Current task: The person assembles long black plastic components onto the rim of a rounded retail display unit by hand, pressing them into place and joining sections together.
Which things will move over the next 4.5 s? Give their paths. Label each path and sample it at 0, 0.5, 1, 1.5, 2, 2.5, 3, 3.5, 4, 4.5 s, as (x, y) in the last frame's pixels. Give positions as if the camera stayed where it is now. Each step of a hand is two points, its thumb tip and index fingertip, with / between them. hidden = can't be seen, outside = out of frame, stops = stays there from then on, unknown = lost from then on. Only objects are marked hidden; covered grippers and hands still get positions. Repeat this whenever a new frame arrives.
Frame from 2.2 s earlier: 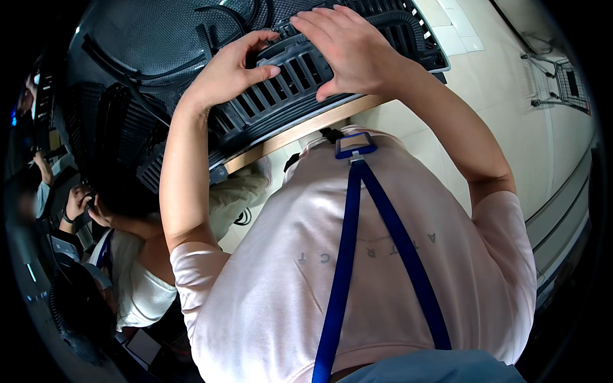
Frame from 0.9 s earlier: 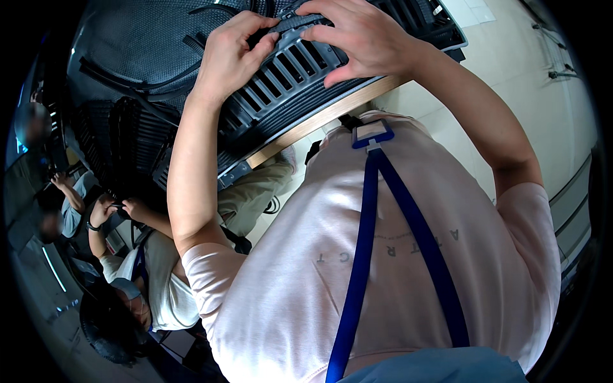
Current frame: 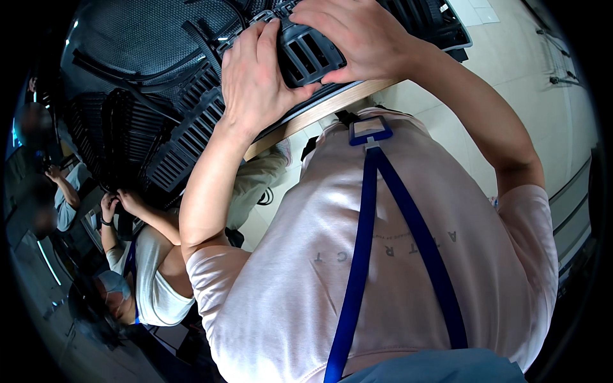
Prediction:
long black slotted plastic panel: (273, 75) (273, 74) (261, 89) (252, 90) (253, 81) (257, 79) (255, 80) (245, 77) (241, 74) (278, 66)
black flexible ribbed edge strip: (273, 34) (269, 35) (249, 53) (240, 49) (246, 40) (250, 41) (247, 43) (231, 43) (225, 44) (263, 36)
left hand: (308, 83)/(276, 19) (313, 81)/(282, 20) (244, 52)/(253, 40) (241, 60)/(253, 35) (239, 45)/(246, 29) (241, 48)/(244, 33) (237, 59)/(236, 40) (269, 89)/(234, 36) (239, 73)/(224, 31) (261, 37)/(268, 32)
right hand: (323, 75)/(297, 15) (325, 74)/(299, 17) (322, 85)/(278, 29) (321, 82)/(283, 25) (316, 78)/(278, 21) (311, 81)/(274, 25) (306, 80)/(266, 24) (265, 100)/(223, 34) (273, 86)/(223, 25) (321, 76)/(262, 19)

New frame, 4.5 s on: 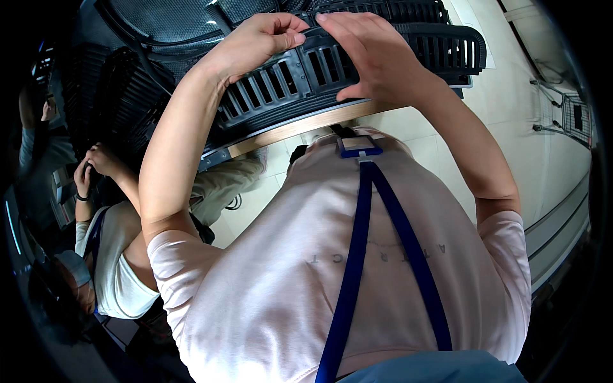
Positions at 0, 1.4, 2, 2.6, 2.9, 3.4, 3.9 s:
long black slotted plastic panel: (311, 67) (319, 62) (301, 82) (302, 80) (299, 68) (301, 59) (304, 67)
black flexible ribbed edge strip: (306, 34) (314, 31) (288, 50) (291, 53) (288, 41) (291, 32) (294, 41)
left hand: (303, 35)/(308, 33) (311, 87)/(299, 30) (254, 50)/(268, 44) (255, 55)/(268, 52) (273, 108)/(250, 42) (275, 96)/(258, 35) (274, 101)/(260, 43)
right hand: (346, 87)/(320, 19) (331, 89)/(311, 24) (317, 102)/(293, 39) (317, 103)/(293, 37) (304, 95)/(275, 32) (296, 87)/(267, 29) (300, 92)/(267, 35)

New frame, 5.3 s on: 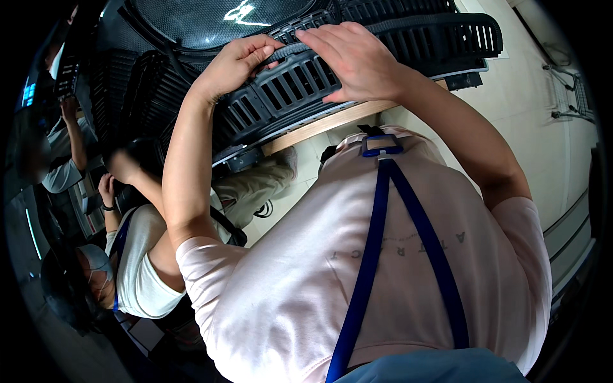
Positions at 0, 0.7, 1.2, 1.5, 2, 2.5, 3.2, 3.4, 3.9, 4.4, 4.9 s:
long black slotted plastic panel: (345, 62) (348, 60) (335, 60) (338, 68) (341, 71) (342, 60) (345, 58) (372, 56) (371, 62) (373, 60) (372, 55)
black flexible ribbed edge strip: (335, 36) (340, 35) (325, 33) (327, 40) (334, 41) (338, 34) (341, 30) (366, 31) (364, 36) (367, 33) (369, 31)
left hand: (273, 49)/(283, 51) (301, 102)/(278, 42) (271, 77)/(258, 43) (249, 65)/(257, 56) (246, 64)/(258, 65) (278, 112)/(248, 53) (276, 109)/(252, 59) (243, 95)/(236, 73) (247, 64)/(251, 74) (245, 67)/(245, 82) (243, 62)/(244, 78)
right hand: (328, 91)/(299, 36) (323, 93)/(293, 31) (303, 93)/(267, 46) (309, 98)/(272, 53) (313, 105)/(277, 59) (304, 99)/(273, 40) (302, 97)/(274, 53) (322, 91)/(294, 47) (301, 105)/(272, 54) (301, 104)/(270, 54) (300, 101)/(270, 50)

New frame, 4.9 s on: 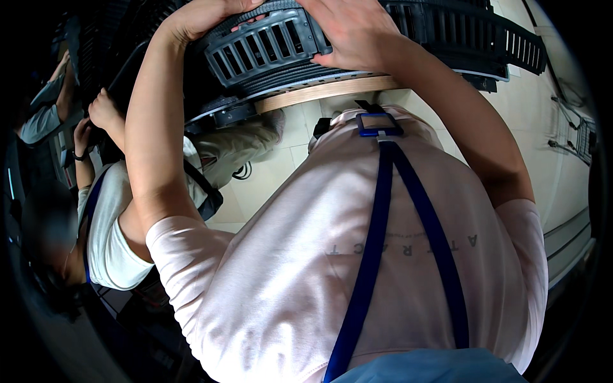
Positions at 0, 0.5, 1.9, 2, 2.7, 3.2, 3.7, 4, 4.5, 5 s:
long black slotted plastic panel: (408, 26) (411, 22) (417, 20) (417, 18) (423, 23) (430, 23) (429, 22) stops
black flexible ribbed edge strip: (412, 3) (457, 6) (446, 2) outside outside outside stops
left hand: (260, 2)/(256, 19) (284, 65)/outside (284, 57)/outside (266, 34)/outside (235, 22)/(244, 7) (241, 13)/(244, 8) (239, 17)/(244, 13) (265, 52)/(246, 9) (275, 62)/(249, 2) (264, 54)/(246, 13)
right hand: (317, 53)/outside (312, 51)/outside (315, 50)/outside (320, 50)/outside (293, 61)/outside (289, 59)/outside (290, 59)/outside (287, 57)/outside (280, 57)/outside (282, 62)/(276, 10)

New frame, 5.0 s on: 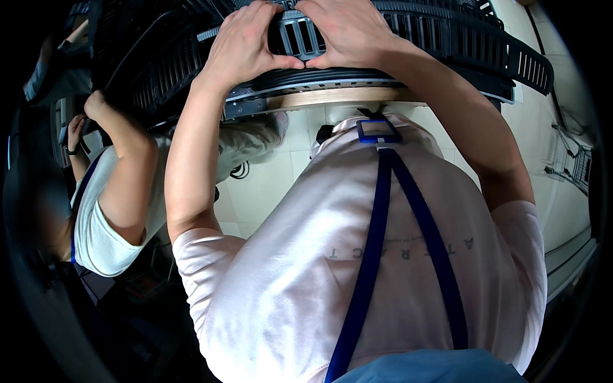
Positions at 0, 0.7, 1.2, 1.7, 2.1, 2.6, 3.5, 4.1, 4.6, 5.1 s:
long black slotted plastic panel: (448, 38) (440, 34) (446, 40) (447, 41) (429, 39) (426, 30) (438, 30) (447, 32) (447, 34) (451, 40)
black flexible ribbed edge strip: (451, 15) (442, 11) (449, 17) (452, 19) (432, 14) (425, 7) (440, 8) (449, 10) (449, 11) (453, 19)
left hand: (288, 51)/(277, 7) (239, 32)/(243, 14) (249, 20)/(252, 12) (242, 25)/(248, 17) (268, 74)/(248, 12) (272, 72)/(246, 14) (227, 43)/(230, 25) (225, 44)/(237, 29) (231, 44)/(245, 34) (224, 33)/(248, 41)
right hand: (305, 61)/(307, 9) (297, 59)/(280, 1) (294, 64)/(282, 3) (294, 66)/(281, 5) (286, 69)/(274, 13) (278, 67)/(273, 14) (291, 56)/(280, 6) (289, 57)/(280, 5) (290, 63)/(280, 7) (296, 67)/(278, 13)

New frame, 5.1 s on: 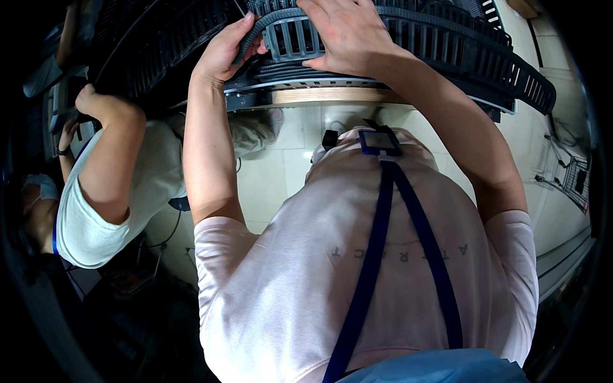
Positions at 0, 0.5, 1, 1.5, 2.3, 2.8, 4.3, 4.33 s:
long black slotted plastic panel: (467, 50) (458, 43) (450, 36) (451, 51) (452, 44) (451, 48) (434, 39) (434, 40)
black flexible ribbed edge strip: (472, 31) (462, 23) (454, 18) (454, 34) (453, 27) (453, 30) (433, 20) (434, 22)
left hand: (243, 15)/(266, 27) (250, 24)/(271, 25) (248, 33)/(245, 22) (257, 41)/(253, 33) (262, 43)/(256, 33) (273, 56)/(259, 41) (293, 59)/(268, 52) (293, 60)/(268, 52)
right hand: (314, 58)/(305, 2) (314, 63)/(308, 4) (316, 53)/outside (305, 61)/(276, 9) (302, 61)/(274, 10) (304, 64)/(273, 17) (294, 57)/(262, 34) (295, 59)/(264, 37)

